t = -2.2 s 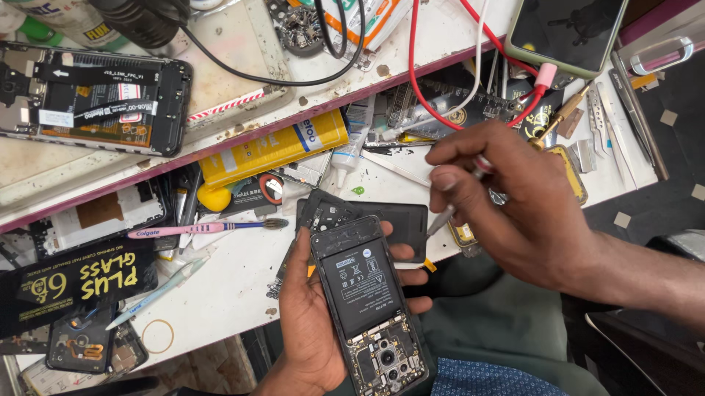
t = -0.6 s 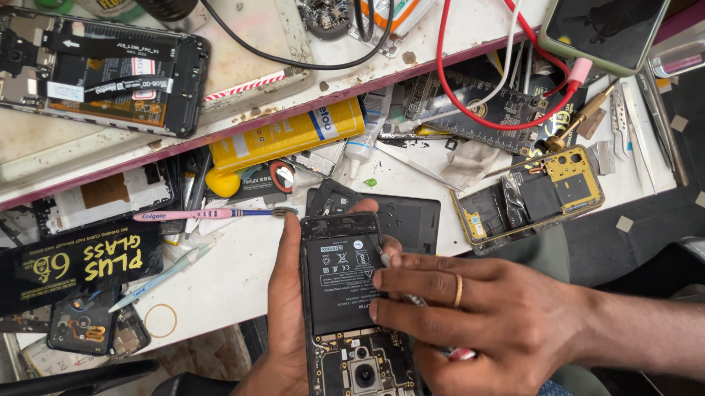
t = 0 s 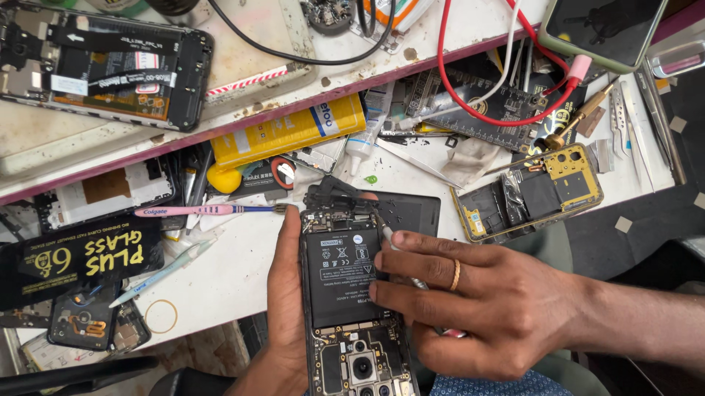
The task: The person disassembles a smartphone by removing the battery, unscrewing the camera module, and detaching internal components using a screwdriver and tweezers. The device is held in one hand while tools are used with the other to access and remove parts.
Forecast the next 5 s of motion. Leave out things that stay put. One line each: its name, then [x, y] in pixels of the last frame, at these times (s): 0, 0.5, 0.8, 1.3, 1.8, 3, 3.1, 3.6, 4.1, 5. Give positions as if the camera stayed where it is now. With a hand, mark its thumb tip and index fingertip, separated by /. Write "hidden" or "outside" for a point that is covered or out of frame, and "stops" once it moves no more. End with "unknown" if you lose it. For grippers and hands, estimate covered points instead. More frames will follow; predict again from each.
opened black smartphone: [355, 306] [360, 306] [341, 294] [293, 277] [322, 278] [335, 274] [333, 276] [367, 196] [450, 282] [390, 264]
silver screwdriver with red cap: [416, 280] [490, 203] [461, 180] [436, 223] [469, 257] [487, 350] [446, 294] [504, 156] [526, 155] [538, 175]
black phone battery: [346, 276] [355, 277] [333, 264] [284, 246] [313, 252] [327, 250] [325, 253] [337, 194] [423, 309] [396, 293]
left hand: [290, 210]/[363, 203] [297, 211]/[378, 196] [269, 205]/[351, 189] [207, 188]/[310, 178] [235, 194]/[347, 180] [240, 192]/[356, 180] [243, 199]/[351, 180] [240, 203]/[324, 172] [358, 270]/[461, 284] [365, 267]/[386, 222]
right hand: [434, 341]/[449, 320] [456, 196]/[459, 177] [435, 187]/[440, 174] [410, 229]/[406, 216] [412, 306]/[446, 303] [418, 346]/[436, 315] [412, 343]/[424, 309] [449, 176]/[436, 187] [473, 176]/[468, 201] [586, 124]/[567, 118]

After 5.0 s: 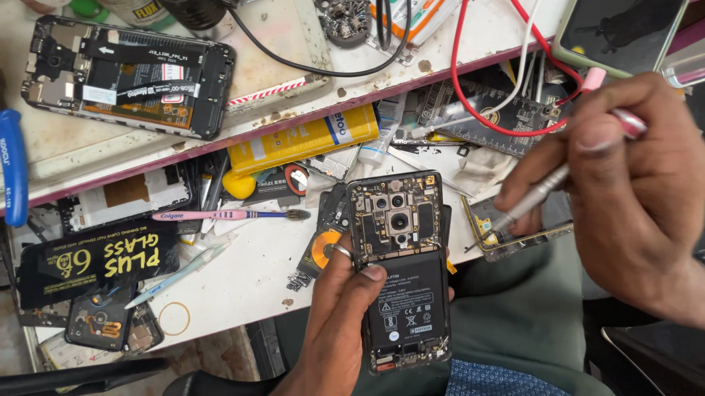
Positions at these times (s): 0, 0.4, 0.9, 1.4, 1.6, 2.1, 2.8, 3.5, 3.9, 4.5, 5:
opened black smartphone: [401, 271] [402, 268] [400, 264] [405, 269] [405, 269] [410, 269] [412, 273] stops
silver screwdriver with red cap: [551, 183] [496, 242] [478, 292] [486, 216] [484, 214] [499, 220] [516, 273] [519, 290] [513, 298] [519, 306] [509, 292]
black phone battery: [407, 299] [416, 298] [411, 302] [417, 302] [419, 301] [423, 299] [426, 307] [425, 311] [424, 310] [420, 311] [425, 309]
left hand: [375, 273]/[396, 228] [382, 278]/[384, 230] [384, 271]/[396, 231] [393, 283]/[405, 236] [399, 289]/[406, 235] [405, 291]/[409, 238] [397, 288]/[411, 242] [399, 291]/[413, 241] [395, 286]/[415, 243] [396, 285]/[407, 244] [409, 298]/[406, 240]
right hand: [599, 131]/[579, 126] [486, 251]/[533, 221] [456, 301]/[512, 275] [482, 225]/[511, 185] [482, 220]/[509, 180] [492, 229]/[530, 183] [493, 277]/[536, 233] [491, 282]/[527, 266] [509, 289]/[561, 273] [508, 299]/[556, 291] [489, 302]/[533, 274]

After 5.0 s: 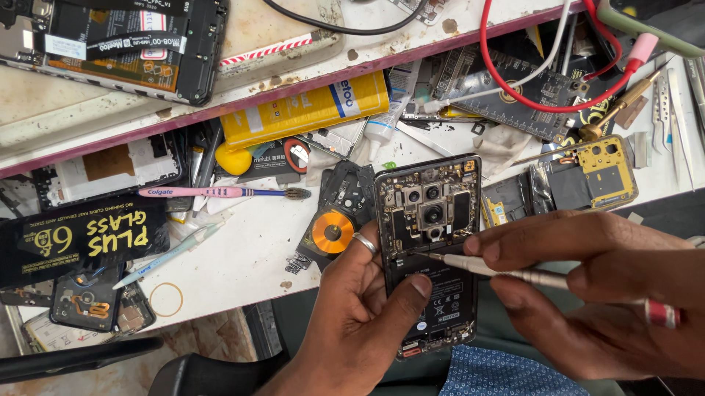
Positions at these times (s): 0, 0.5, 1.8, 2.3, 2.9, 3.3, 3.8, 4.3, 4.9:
silver screwdriver with red cap: [540, 278] [531, 214] [538, 223] [547, 248] [548, 250] [547, 245] [535, 274] [543, 260] [552, 239]
left hand: [422, 282]/[418, 220] [422, 281]/[418, 222] [424, 281]/[419, 220] [406, 268]/[417, 221] [409, 271]/[417, 229] [409, 272]/[420, 229] [406, 272]/[416, 225] [421, 290]/[415, 216] [424, 288]/[416, 211]
right hand: [514, 289]/[572, 260] [513, 226]/[572, 174] [516, 230]/[573, 179] [515, 256]/[584, 217] [518, 257]/[582, 219] [516, 251]/[581, 209] [508, 285]/[589, 285] [508, 267]/[582, 242] [536, 232]/[595, 188]

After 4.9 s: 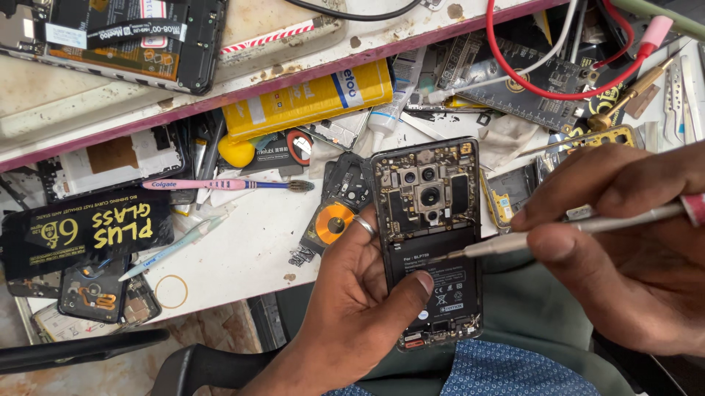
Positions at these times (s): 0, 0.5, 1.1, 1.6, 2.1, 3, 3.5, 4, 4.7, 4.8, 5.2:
opened black smartphone: [430, 243] [415, 240] [393, 231] [372, 230] [362, 235] [357, 232] [357, 230] [357, 228] [349, 226] [357, 226] [379, 235]
silver screwdriver with red cap: [562, 230] [571, 193] [538, 185] [499, 278] [482, 355] [436, 366] [545, 270] [532, 245] [474, 200] [476, 204] [479, 268]
black phone battery: [438, 279] [422, 274] [400, 260] [382, 253] [370, 254] [362, 249] [363, 250] [363, 252] [359, 253] [369, 256] [398, 262]
left hand: [428, 280]/[421, 202] [400, 246]/[409, 200] [402, 255]/[392, 186] [385, 240]/[391, 191] [367, 224]/[385, 193] [335, 199]/[373, 194] [323, 196]/[381, 187] [316, 200]/[383, 183] [353, 219]/[383, 194] [377, 226]/[397, 203] [332, 210]/[411, 218]
right hand: [545, 223]/[609, 177] [571, 166]/[609, 118] [531, 169]/[576, 114] [497, 298]/[533, 248] [450, 348]/[480, 336] [466, 365]/[425, 371] [548, 277]/[544, 242] [523, 242]/[565, 199] [493, 175]/[478, 165] [494, 175]/[477, 164] [458, 212]/[453, 223]

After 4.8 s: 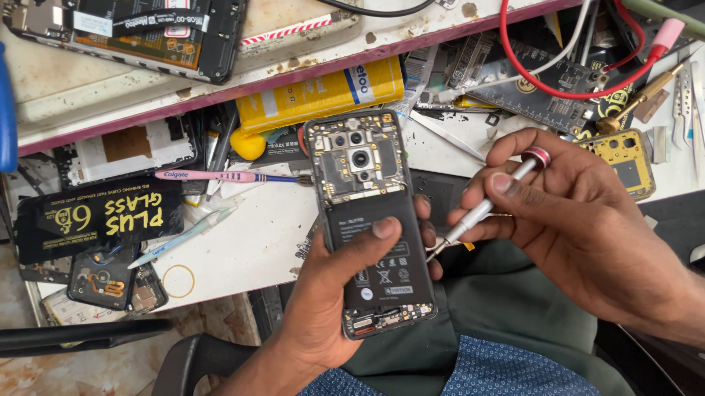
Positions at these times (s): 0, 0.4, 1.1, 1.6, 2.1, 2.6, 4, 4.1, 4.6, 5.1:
opened black smartphone: [369, 223] [389, 234] [363, 227] [379, 222] [396, 218] [408, 219] [437, 249] [436, 248] [435, 246] [443, 248]
silver screwdriver with red cap: [486, 206] [486, 270] [636, 170] [635, 127] [609, 142] [589, 155] [615, 185] [610, 192] [601, 249] [614, 202]
black phone battery: [379, 253] [406, 261] [510, 149] [558, 161] [567, 207] [550, 188] [580, 171] stops
left hand: [390, 223]/[409, 202] [344, 207]/[420, 219] [294, 191]/[386, 183] [317, 175]/[399, 174] [337, 164]/[420, 173] [345, 164]/[435, 169] [466, 243]/[469, 211] [467, 244]/[471, 212] [468, 246]/[465, 221] [473, 257]/[470, 229]
right hand: [505, 178]/[487, 167] [467, 214]/[462, 225] [566, 117]/[547, 100] [571, 145]/[555, 134] [561, 197]/[537, 172] [553, 169]/[553, 149] [624, 177]/[655, 136] [611, 183]/[645, 142] [566, 240]/[576, 241] [620, 181]/[649, 153]

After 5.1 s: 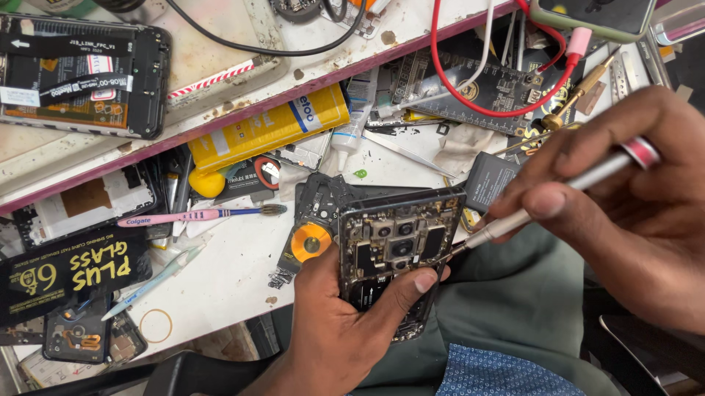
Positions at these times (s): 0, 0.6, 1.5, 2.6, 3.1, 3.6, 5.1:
opened black smartphone: [397, 267] [385, 264] [378, 262] [403, 261] [407, 265] [417, 277] [423, 274]
silver screwdriver with red cap: [545, 206] [517, 288] [521, 284] [551, 233] [532, 269] [522, 212] [537, 300]
left hand: [425, 273]/[422, 244] [415, 264]/[407, 242] [414, 261]/[412, 241] [421, 270]/[427, 238] [422, 269]/[418, 256] [438, 286]/[437, 254] [425, 289]/[425, 278]
right hand: [547, 184]/[570, 153] [515, 288]/[499, 271] [536, 279]/[533, 269] [545, 225]/[565, 195] [515, 275]/[515, 284] [524, 194]/[548, 173] [515, 297]/[505, 287]

